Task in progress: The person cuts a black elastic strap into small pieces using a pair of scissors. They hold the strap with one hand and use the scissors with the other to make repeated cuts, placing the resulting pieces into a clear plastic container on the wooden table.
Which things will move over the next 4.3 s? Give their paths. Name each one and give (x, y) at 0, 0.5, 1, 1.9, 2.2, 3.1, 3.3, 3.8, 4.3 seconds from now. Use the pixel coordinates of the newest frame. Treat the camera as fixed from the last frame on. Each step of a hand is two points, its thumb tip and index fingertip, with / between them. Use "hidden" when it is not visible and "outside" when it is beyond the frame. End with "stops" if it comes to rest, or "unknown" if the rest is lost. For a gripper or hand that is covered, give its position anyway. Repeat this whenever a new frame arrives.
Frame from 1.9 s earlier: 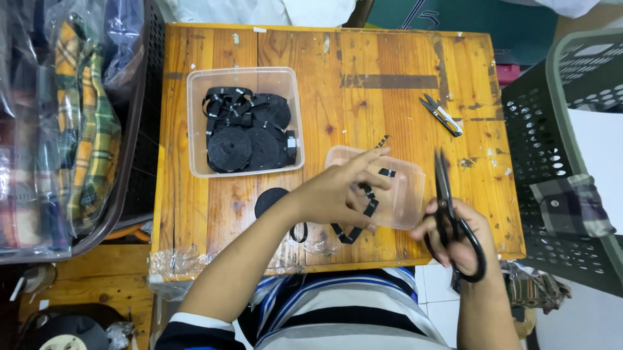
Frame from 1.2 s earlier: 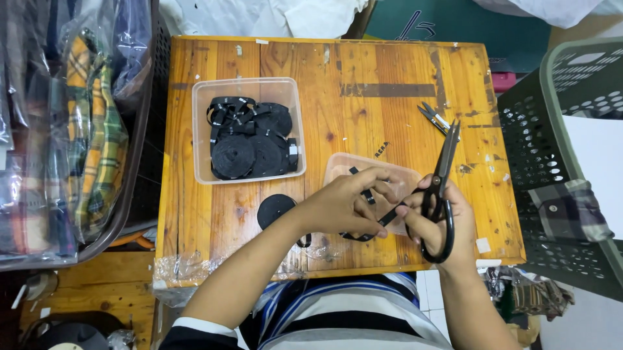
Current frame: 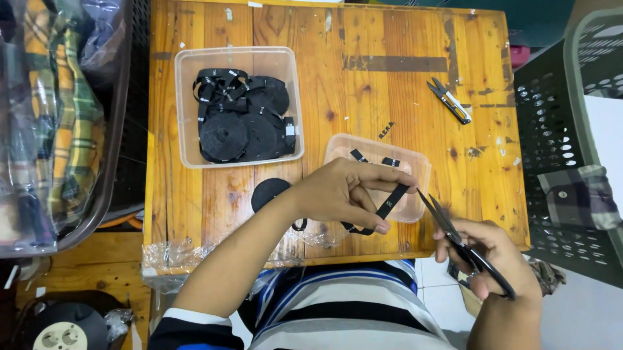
large black scissors: (461, 246) (439, 245) (435, 244) (434, 244) (449, 226) (461, 181) (458, 176) (485, 241) (443, 249)
black elastic strap: (384, 212) (384, 215) (384, 217) (381, 217) (371, 213) (392, 213) (389, 215) (384, 208) (385, 214)
left hand: (382, 230)/(413, 183) (383, 234)/(413, 194) (382, 238)/(413, 198) (378, 236)/(408, 182) (372, 229)/(393, 145) (393, 233)/(411, 185) (391, 235)/(409, 202) (383, 228)/(413, 182) (382, 235)/(413, 187)
right hand: (484, 293)/(436, 236) (471, 281)/(410, 237) (470, 274)/(407, 240) (459, 271)/(409, 239) (500, 264)/(427, 217) (416, 194)/(442, 173) (413, 191)/(437, 171) (494, 284)/(453, 228) (475, 282)/(413, 238)

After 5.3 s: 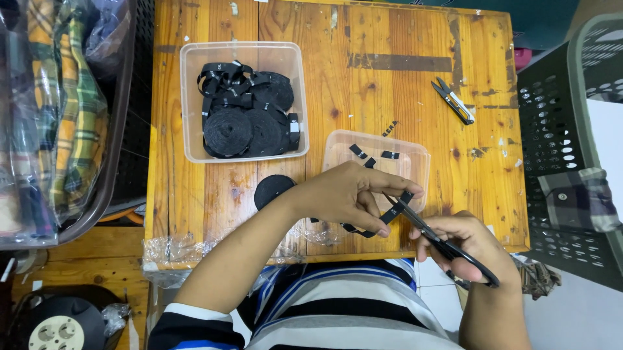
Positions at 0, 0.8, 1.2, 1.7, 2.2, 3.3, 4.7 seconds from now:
large black scissors: (440, 242) (438, 240) (455, 229) (454, 197) (447, 181) (463, 151) (443, 233)
black elastic strap: (387, 216) (387, 214) (361, 215) (383, 208) (399, 197) (390, 188) (387, 206)
left hand: (383, 236)/(419, 191) (383, 236)/(416, 190) (379, 216)/(390, 139) (389, 231)/(399, 145) (397, 219)/(406, 143) (389, 207)/(408, 172) (384, 219)/(410, 188)
right hand: (472, 270)/(411, 237) (461, 264)/(411, 241) (497, 266)/(430, 227) (428, 199)/(434, 189) (403, 192)/(430, 173) (432, 159)/(441, 144) (462, 248)/(408, 227)

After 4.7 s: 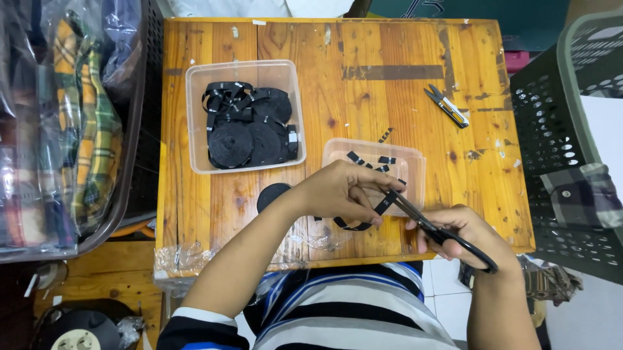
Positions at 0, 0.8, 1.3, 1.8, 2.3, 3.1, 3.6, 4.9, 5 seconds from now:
large black scissors: (437, 232) (433, 231) (432, 230) (431, 231) (431, 233) (426, 189) (443, 180) (455, 246) (454, 252)
shallow clear plastic container: (374, 178) (374, 178) (374, 178) (374, 178) (374, 178) (366, 171) (362, 202) stops
left hand: (378, 221)/(401, 190) (378, 224)/(401, 192) (378, 221)/(401, 191) (379, 225)/(398, 187) (377, 222)/(396, 180) (383, 221)/(401, 139) (384, 223)/(402, 182) (376, 217)/(399, 188) (374, 220)/(400, 190)
right hand: (454, 246)/(405, 229) (458, 246)/(402, 231) (456, 243)/(403, 231) (447, 246)/(400, 225) (450, 245)/(406, 229) (390, 207)/(408, 185) (403, 193)/(424, 174) (455, 284)/(423, 238) (459, 289)/(424, 240)

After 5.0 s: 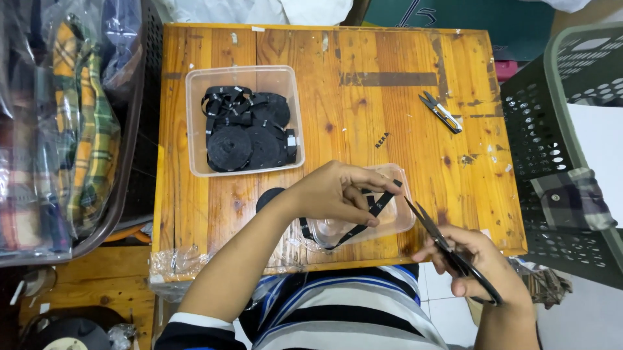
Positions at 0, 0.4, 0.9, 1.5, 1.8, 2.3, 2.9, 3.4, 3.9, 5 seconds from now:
large black scissors: (452, 254) (440, 258) (430, 250) (427, 250) (425, 249) (424, 251) (424, 251) stops
left hand: (374, 223)/(400, 193) (376, 231)/(401, 205) stops
right hand: (458, 291)/(422, 243) (448, 271)/(408, 250) (447, 262)/(401, 249) (448, 261)/(403, 249) (445, 262)/(401, 252) (454, 269)/(399, 251) (472, 276)/(397, 247) (469, 273)/(397, 251) (466, 273)/(397, 252) (449, 265)/(400, 256)

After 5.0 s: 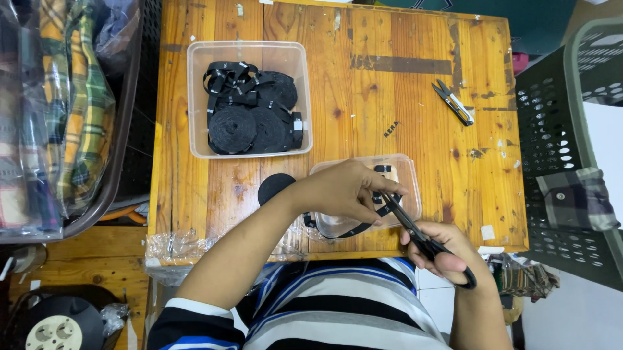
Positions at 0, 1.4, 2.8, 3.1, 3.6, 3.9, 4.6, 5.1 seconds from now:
large black scissors: (426, 242) (434, 187) (444, 249) (440, 248) (437, 245) (433, 244) (431, 245) (428, 243)
left hand: (381, 226)/(407, 197) (387, 216)/(415, 143) (382, 215)/(413, 186) (380, 218)/(413, 193) (380, 219)/(409, 197) (379, 219)/(407, 196) (379, 218)/(405, 194) (376, 221)/(401, 198)
right hand: (458, 260)/(404, 248) (394, 201)/(415, 180) (441, 260)/(419, 242) (436, 255)/(409, 240) (432, 254)/(407, 242) (431, 253)/(405, 242) (429, 252)/(403, 242) (426, 253)/(400, 243)

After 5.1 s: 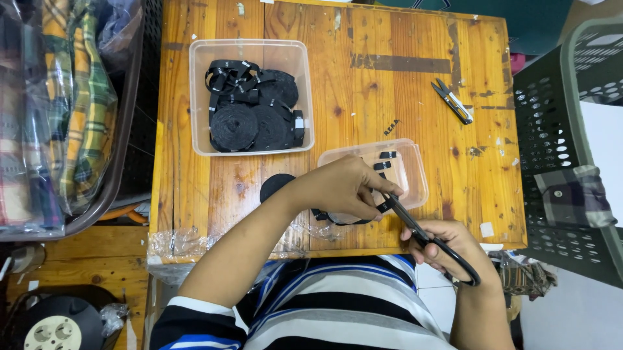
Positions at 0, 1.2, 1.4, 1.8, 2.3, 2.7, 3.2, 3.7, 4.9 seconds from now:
large black scissors: (428, 239) (424, 240) (422, 239) (420, 239) (428, 237) (464, 203) (438, 215) (469, 213) (470, 241)
black elastic strap: (381, 209) (366, 215) (367, 215) (365, 215) (361, 215) (359, 215) (351, 210) (367, 218) (369, 216)
shallow clear plastic container: (372, 181) (372, 181) (372, 181) (372, 181) (372, 181) (379, 188) (383, 190) (379, 192) (379, 192)
left hand: (377, 218)/(401, 195) (385, 213)/(386, 212) (385, 213)/(387, 211) (380, 213)/(386, 207) (379, 208)/(388, 200) (371, 201)/(388, 156) (361, 192)/(373, 165) (384, 206)/(401, 158) (388, 211)/(412, 190)
right hand: (427, 249)/(401, 240) (472, 271)/(399, 243) (468, 266)/(400, 245) (455, 260)/(398, 242) (445, 255)/(402, 234) (455, 207)/(446, 188) (417, 214)/(423, 200) (434, 215)/(448, 199) (456, 252)/(443, 224)

